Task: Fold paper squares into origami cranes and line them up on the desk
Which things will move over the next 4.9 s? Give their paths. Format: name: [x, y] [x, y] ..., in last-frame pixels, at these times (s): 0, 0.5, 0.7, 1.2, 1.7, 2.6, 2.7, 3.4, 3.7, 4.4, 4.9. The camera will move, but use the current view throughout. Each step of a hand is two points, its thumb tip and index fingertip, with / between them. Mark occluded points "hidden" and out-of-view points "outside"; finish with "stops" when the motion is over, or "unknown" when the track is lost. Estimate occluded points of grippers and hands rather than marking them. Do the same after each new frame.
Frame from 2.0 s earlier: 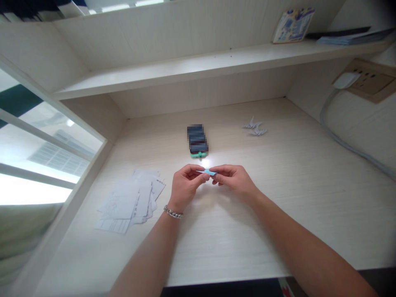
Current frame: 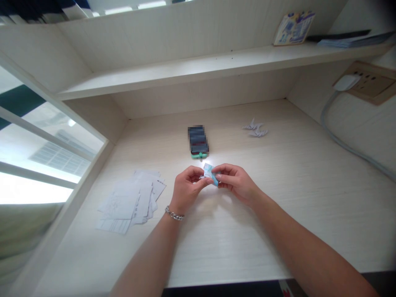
blue and white folded paper: [210, 173] [213, 173] [209, 176] [207, 181] [207, 180] stops
left hand: [212, 182]/[206, 176] [208, 180]/[212, 174] [209, 179]/[209, 174] [211, 182]/[210, 175] [213, 179]/[209, 175] [207, 177]/[204, 173] [209, 179]/[208, 170] [210, 174]/[209, 172] [212, 176]/[210, 173] [210, 175]/[212, 172] [212, 178]/[213, 171]

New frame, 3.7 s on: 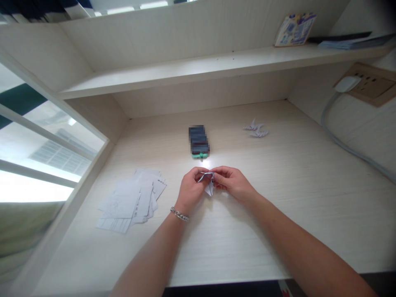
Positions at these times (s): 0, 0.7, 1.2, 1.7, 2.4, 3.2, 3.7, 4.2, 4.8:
left hand: [213, 176]/[211, 173] [211, 175]/[213, 172] [212, 178]/[213, 171] [211, 176]/[212, 169] [214, 180]/[210, 168] [216, 191]/[212, 167] [217, 184]/[212, 168] stops

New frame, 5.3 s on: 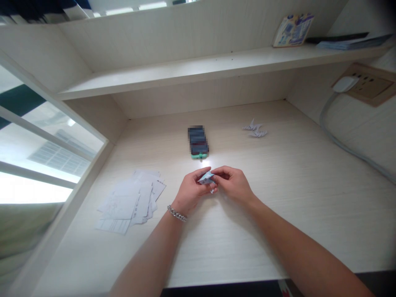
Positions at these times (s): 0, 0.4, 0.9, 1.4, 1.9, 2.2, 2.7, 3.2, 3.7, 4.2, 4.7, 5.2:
blue and white folded paper: [207, 179] [207, 179] [207, 179] [207, 179] [208, 180] [208, 181] [207, 180] [209, 181] [211, 185] [211, 186] [209, 184] [207, 181]
left hand: [218, 186]/[214, 169] [217, 186]/[213, 169] [218, 186]/[213, 168] [218, 190]/[212, 168] [213, 179]/[213, 171] [212, 179]/[212, 172] [210, 177]/[210, 171] [213, 179]/[214, 175] [214, 189]/[216, 183] [213, 190]/[217, 186] [213, 183]/[215, 180] [212, 181]/[211, 170]

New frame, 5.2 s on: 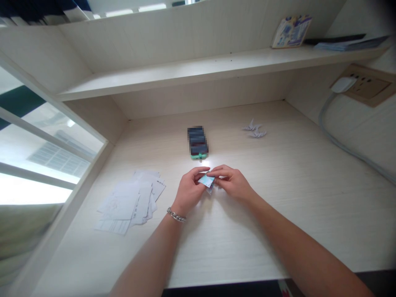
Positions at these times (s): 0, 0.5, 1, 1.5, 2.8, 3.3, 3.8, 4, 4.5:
blue and white folded paper: [207, 181] [210, 179] [210, 180] [209, 182] [213, 176] [213, 178] [211, 179] stops
left hand: [211, 181]/[211, 170] [212, 179]/[211, 175] [213, 181]/[212, 177] [212, 179]/[211, 179] [207, 174]/[212, 172] [211, 178]/[214, 176] [211, 176]/[212, 176] stops

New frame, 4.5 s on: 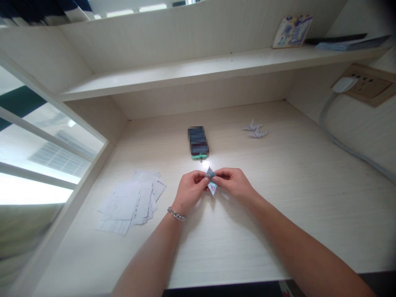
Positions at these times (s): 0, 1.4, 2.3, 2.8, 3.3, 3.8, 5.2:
blue and white folded paper: [211, 181] [215, 190] [210, 181] [212, 180] [214, 176] [214, 175] [216, 172]
left hand: [213, 178]/[212, 179] [218, 184]/[218, 189] [213, 179]/[213, 179] [212, 178]/[212, 175] [213, 178]/[211, 172] [217, 180]/[212, 173] [218, 185]/[215, 178]
right hand: [213, 179]/[210, 178] [215, 172]/[214, 176] [212, 178]/[211, 175] [212, 179]/[210, 177] [213, 176]/[213, 175] [215, 174]/[215, 174] [216, 170]/[217, 171]

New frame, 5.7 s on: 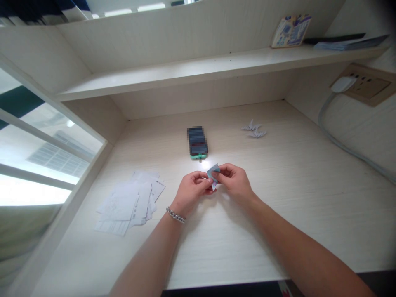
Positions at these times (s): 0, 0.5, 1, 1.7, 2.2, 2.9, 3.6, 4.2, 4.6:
left hand: [214, 179]/[212, 180] [214, 181]/[211, 180] [211, 178]/[210, 173] [206, 178]/[207, 176] [210, 176]/[206, 171] [213, 178]/[212, 184] [213, 180]/[213, 188] [210, 181]/[211, 189] [207, 178]/[208, 184]
right hand: [213, 173]/[214, 174] [212, 175]/[214, 174] [212, 176]/[212, 174] [213, 178]/[209, 175] [213, 177]/[216, 175] [215, 174]/[216, 167] [214, 173]/[214, 177] [213, 175]/[212, 182] [210, 180]/[215, 185]

